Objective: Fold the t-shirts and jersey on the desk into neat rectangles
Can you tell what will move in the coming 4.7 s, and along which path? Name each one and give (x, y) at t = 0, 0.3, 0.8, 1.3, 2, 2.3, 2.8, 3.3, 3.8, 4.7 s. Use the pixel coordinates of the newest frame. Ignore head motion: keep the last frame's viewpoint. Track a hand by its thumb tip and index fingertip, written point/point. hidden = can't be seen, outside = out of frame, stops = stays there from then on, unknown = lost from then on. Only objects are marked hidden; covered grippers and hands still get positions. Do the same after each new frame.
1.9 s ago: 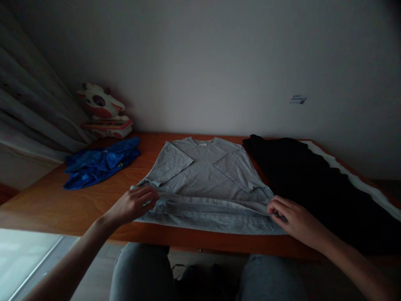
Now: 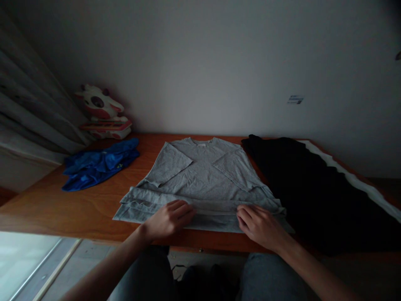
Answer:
grey t-shirt: (202, 185) (202, 184) (202, 187) (201, 190) (202, 198) (203, 195) (205, 187) (206, 179) (205, 167) (203, 202)
left hand: (190, 217)/(196, 215) (185, 220)/(193, 218) (159, 205)/(166, 206) (145, 211)/(154, 205) (129, 207)/(132, 211) (130, 176)/(131, 177) (158, 152)/(157, 155) (162, 139)/(160, 142) (162, 172)/(165, 167) (111, 229)/(123, 223)
right hand: (242, 215)/(238, 220) (246, 220)/(239, 224) (257, 214)/(252, 215) (263, 216)/(261, 218) (278, 217)/(280, 219) (276, 186)/(275, 187) (251, 161)/(250, 162) (244, 145)/(242, 146) (249, 170)/(250, 166) (277, 228)/(285, 233)

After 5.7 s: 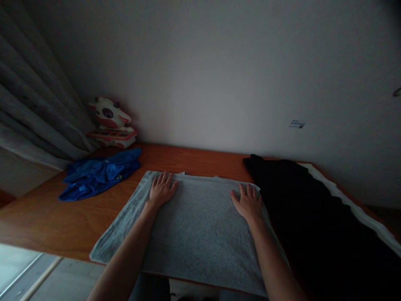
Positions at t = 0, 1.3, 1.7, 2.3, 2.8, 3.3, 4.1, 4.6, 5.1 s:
grey t-shirt: (200, 226) (194, 229) (217, 232) (350, 223) (319, 222) (316, 224) stops
left hand: (176, 182)/(171, 174) (159, 180)/(157, 179) (176, 167)/(174, 168) (306, 136)/(299, 128) (244, 188)/(243, 182) (221, 182)/(220, 177) (191, 189)/(192, 180) (183, 192)/(184, 184) (121, 188)/(114, 180)
right hand: (232, 192)/(241, 185) (243, 196)/(245, 193) (268, 208)/(271, 217) outside (337, 235)/(333, 224) (333, 203)/(330, 193) (225, 198)/(229, 188) (225, 199)/(230, 189) (226, 192)/(228, 191)

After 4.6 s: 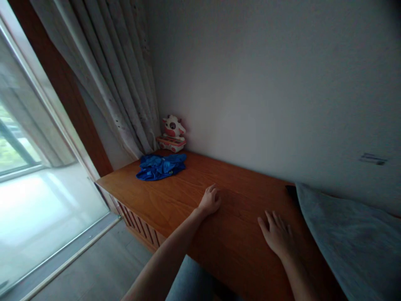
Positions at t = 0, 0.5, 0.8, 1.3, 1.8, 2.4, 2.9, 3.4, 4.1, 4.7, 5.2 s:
blue marathon jersey: (161, 166) (161, 166) (168, 169) (239, 195) (244, 207) (241, 196) (242, 195) (244, 211) (237, 217) (241, 205) (238, 194)
left hand: (218, 198)/(220, 191) (172, 179)/(168, 172) (188, 182)/(185, 177) (245, 218)/(248, 215) (234, 203)/(232, 199) (207, 173)/(205, 175) (234, 208)/(232, 193) (227, 186)/(227, 190) (227, 188)/(224, 186) (229, 195)/(228, 189) (208, 184)/(213, 176)
right hand: (261, 220)/(267, 212) (262, 213)/(264, 213) (264, 206)/(265, 205) (251, 205)/(259, 197) (263, 209)/(259, 204) (282, 203)/(285, 202) (244, 212)/(253, 200) (266, 198)/(256, 201) (253, 207)/(252, 204) (241, 217)/(245, 206) (264, 204)/(264, 206)

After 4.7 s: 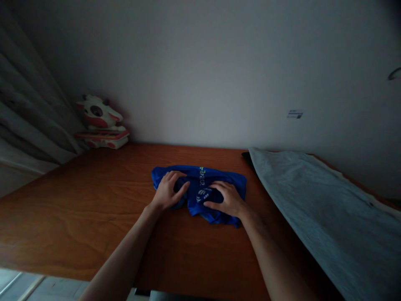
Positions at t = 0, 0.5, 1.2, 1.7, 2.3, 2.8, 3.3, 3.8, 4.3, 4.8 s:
blue marathon jersey: (200, 192) (197, 180) (195, 176) (197, 182) (193, 181) (206, 212) (196, 199) (195, 196) (195, 201) (203, 209)
left hand: (188, 183)/(187, 177) (162, 178)/(168, 167) (173, 198)/(182, 183) (168, 172)/(170, 174) (174, 182)/(176, 181) (152, 195)/(158, 195) (153, 154)/(153, 148) (178, 207)/(178, 195) (141, 222)/(143, 205) (139, 232)/(143, 227)
right hand: (205, 202)/(208, 188) (227, 180)/(227, 181) (227, 188)/(224, 186) (236, 172)/(237, 183) (227, 188)/(226, 184) (265, 202)/(260, 205) (249, 175)/(249, 174) (236, 207)/(235, 197) (240, 233)/(238, 234) unknown

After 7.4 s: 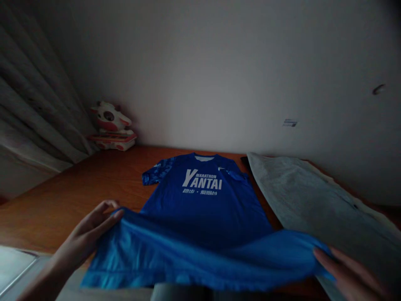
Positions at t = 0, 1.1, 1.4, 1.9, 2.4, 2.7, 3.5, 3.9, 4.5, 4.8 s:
blue marathon jersey: (202, 219) (200, 220) (195, 220) (186, 220) (178, 218) stops
left hand: (124, 209)/(121, 206) (165, 217)/(169, 206) (168, 213)/(169, 194) (196, 201)/(197, 190) (239, 191)/(236, 183) (234, 187)/(234, 179) (221, 164)/(229, 174) (222, 183)/(223, 174) (212, 192)/(219, 180) (205, 185)/(209, 184)
right hand: (310, 252)/(300, 238) (253, 224)/(256, 221) (238, 195)/(243, 183) (235, 189)/(242, 192) (262, 197)/(268, 196) (251, 186)/(259, 197) (248, 186)/(239, 178) (228, 206)/(222, 196) (238, 212)/(232, 198) (244, 208)/(241, 205)

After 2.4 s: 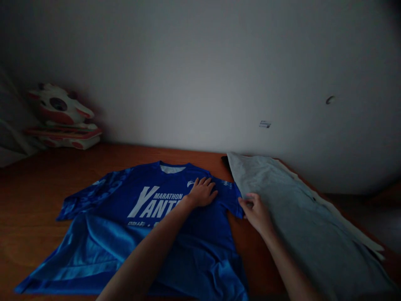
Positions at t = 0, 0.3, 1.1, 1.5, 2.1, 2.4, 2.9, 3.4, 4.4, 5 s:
left hand: (218, 193)/(216, 184) (213, 188)/(213, 179) (200, 165)/(209, 175) (201, 184)/(203, 175) (189, 195)/(198, 182) (183, 188)/(187, 186) (175, 196)/(185, 189) (181, 198)/(186, 190) (207, 186)/(206, 177) (212, 193)/(212, 182)
right hand: (240, 197)/(245, 195) (230, 186)/(237, 197) (226, 189)/(218, 179) (205, 211)/(199, 200) (216, 215)/(210, 201) (222, 210)/(219, 207) (219, 214)/(219, 212) (213, 216)/(207, 211) (218, 204)/(213, 201) (217, 209)/(216, 200)

